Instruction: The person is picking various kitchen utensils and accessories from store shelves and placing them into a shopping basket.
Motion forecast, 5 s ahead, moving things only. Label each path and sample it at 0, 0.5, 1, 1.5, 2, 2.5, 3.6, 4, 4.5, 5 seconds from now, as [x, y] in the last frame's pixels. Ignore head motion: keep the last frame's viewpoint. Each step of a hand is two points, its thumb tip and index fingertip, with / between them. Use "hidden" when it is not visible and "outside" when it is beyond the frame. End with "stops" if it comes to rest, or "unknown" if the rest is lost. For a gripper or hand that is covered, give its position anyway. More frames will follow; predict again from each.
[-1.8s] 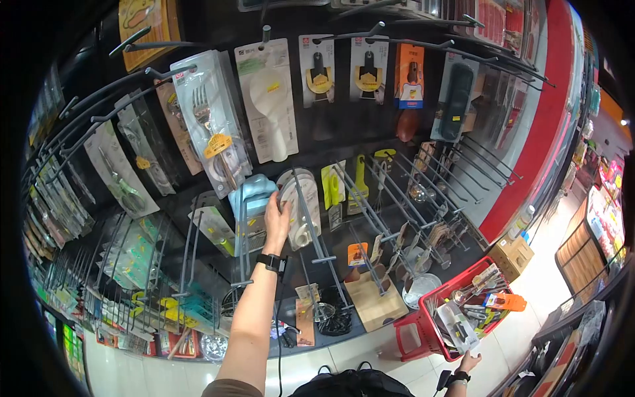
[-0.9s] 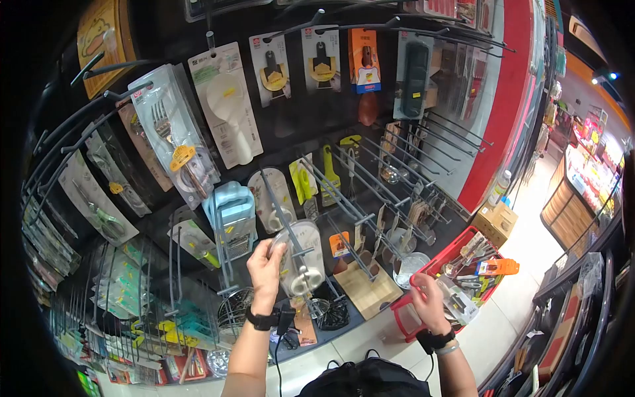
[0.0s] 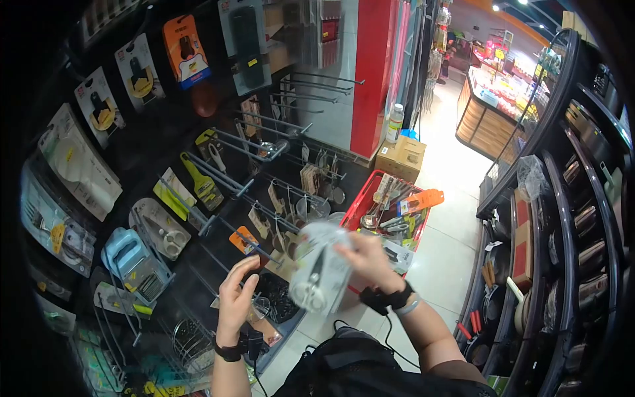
white scissors in oval pack: [319, 268] [397, 209] [390, 220] [388, 219] [396, 219] stops
bunch of pale blue fork packs: [57, 228] [57, 228] [57, 228] [57, 228] [57, 228] [57, 228] [48, 222] [55, 212] [53, 223] [46, 279]
left hand: [254, 279]/[256, 267] [254, 295]/[258, 293] [257, 305]/[260, 305] [266, 315]/[266, 313] [285, 338]/[277, 334] [265, 371]/[261, 364] outside outside outside outside
right hand: [350, 239]/[354, 239] [421, 211]/[422, 211] [414, 222]/[417, 220] [407, 228]/[415, 224] [339, 238]/[341, 232] [354, 240]/[363, 232] unknown

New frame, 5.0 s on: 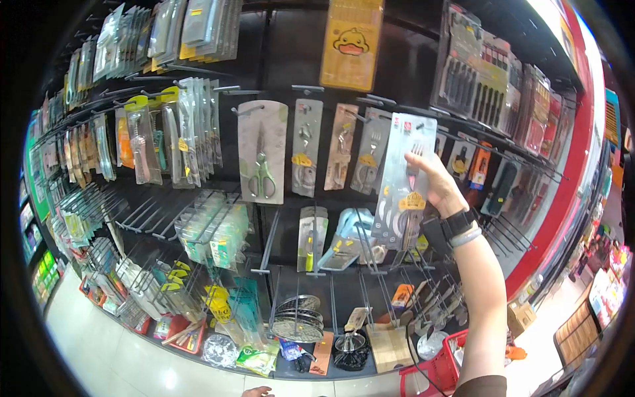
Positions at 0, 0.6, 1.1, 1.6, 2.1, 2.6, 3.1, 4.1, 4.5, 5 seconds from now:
bunch of pale blue fork packs: [404, 182] [418, 194] [506, 266] [507, 313] [487, 332] [478, 334] hidden hidden hidden hidden
left hand: [272, 396]/[268, 388] outside [327, 396]/[323, 389] [382, 370]/[377, 365] [392, 371]/[386, 367] [385, 363]/[380, 359] [405, 310]/[403, 311] [399, 288]/[395, 271] [397, 290]/[395, 275] [397, 290]/[394, 277]
right hand: [406, 152]/[401, 143] [417, 181]/[412, 154] [508, 264]/[508, 249] [510, 305]/[520, 309] [490, 323]/[496, 329] [488, 334]/[490, 340] [525, 262]/[527, 260] [426, 128]/[414, 132] [420, 130]/[411, 132] [422, 125]/[417, 124]

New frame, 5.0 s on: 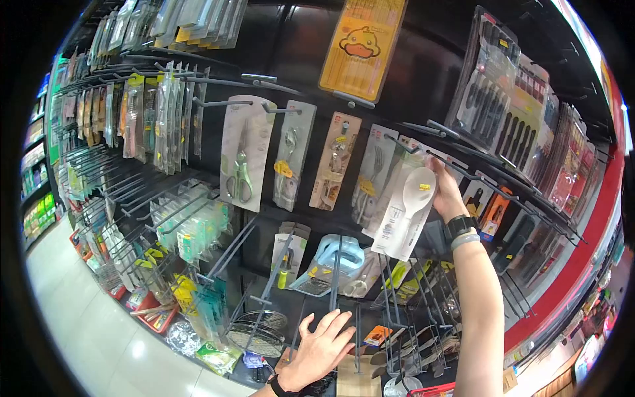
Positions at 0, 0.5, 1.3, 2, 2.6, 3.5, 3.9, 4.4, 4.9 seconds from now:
bunch of white rice paddle packs: [407, 201] [435, 234] [513, 347] [459, 396] [440, 394] hidden hidden hidden hidden
left hand: [351, 347]/[352, 332] [352, 347]/[353, 334] [352, 344]/[359, 332] [355, 335]/[359, 326] [350, 337]/[355, 324] [335, 389]/[337, 385] [294, 392]/[297, 394] [171, 360]/[168, 362] [128, 355]/[130, 355]
right hand: [433, 158]/[428, 156] [473, 182]/[463, 176] [550, 319]/[548, 309] [482, 395]/[481, 395] [463, 391]/[458, 396] [461, 358]/[459, 352] [436, 390]/[433, 383] [364, 381]/[353, 355] [187, 184]/[181, 193]

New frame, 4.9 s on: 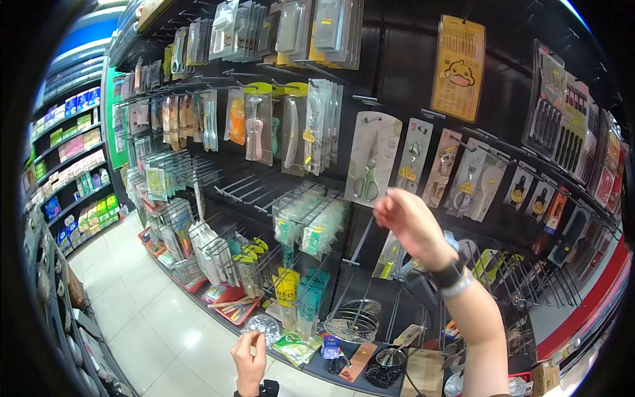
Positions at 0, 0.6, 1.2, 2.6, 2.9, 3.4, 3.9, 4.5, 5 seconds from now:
bunch of clear metal utensil packs: [320, 127] [318, 126] [305, 126] [521, 382] [515, 388] [500, 396] outside [506, 392] hidden
left hand: [260, 338]/[262, 339] [231, 361]/[229, 357] [243, 359]/[241, 355] [425, 363]/[423, 361] [448, 368]/[446, 366] [457, 371]/[457, 367] [462, 371]/[463, 368] [451, 376]/[451, 374] [378, 385]/[371, 384]
right hand: [385, 182]/[375, 190] [305, 124]/[333, 114] [287, 117]/[306, 110] [525, 378]/[529, 381] [514, 384]/[518, 388] [497, 391]/outside [497, 393]/outside [502, 394]/outside [471, 358]/[478, 352]

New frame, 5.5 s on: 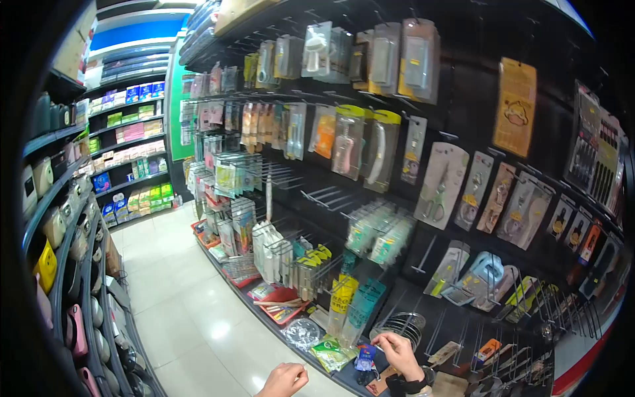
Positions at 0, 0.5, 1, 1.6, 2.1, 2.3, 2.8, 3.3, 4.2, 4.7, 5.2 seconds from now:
bunch of white packs with brown labels: [252, 127] [252, 127] [252, 127] [252, 127] [252, 127] [252, 127] [265, 126] [276, 131] [238, 123] [219, 117] [223, 130]
left hand: [306, 377]/[304, 376] [235, 348]/[235, 346] [232, 270]/[235, 267] [225, 240]/[225, 239] [198, 179]/[197, 178] [198, 166]/[197, 165] [209, 154]/[208, 153] [219, 147]/[221, 142] [235, 130]/[232, 114] [218, 127]/[211, 113] [220, 143]/[217, 130]
right hand: [379, 341]/[376, 343] [312, 295]/[311, 298] [267, 250]/[265, 253] [243, 187]/[240, 191] [251, 117]/[255, 114] [264, 114]/[268, 114] [279, 108]/[281, 112] [291, 110]/[290, 114] [253, 102]/[246, 105] [220, 96]/[214, 97] [226, 114]/[219, 115]

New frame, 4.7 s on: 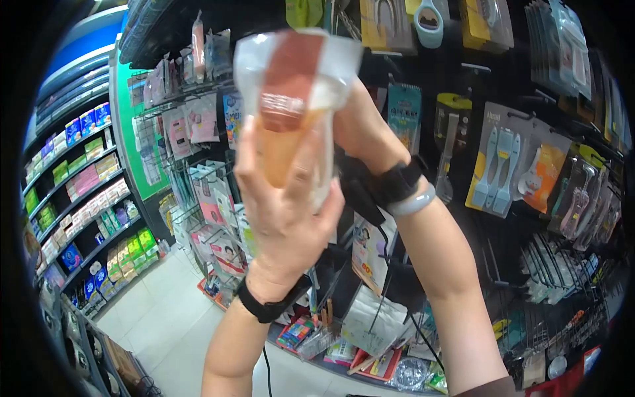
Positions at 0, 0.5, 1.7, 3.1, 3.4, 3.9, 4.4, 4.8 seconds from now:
bunch of white packs with brown labels: [293, 119] [278, 160] outside hidden hidden hidden hidden hidden
left hand: [308, 167]/[296, 107] [300, 214]/[299, 180] unknown
right hand: [326, 16]/[262, 29] [291, 105]/[256, 111] unknown

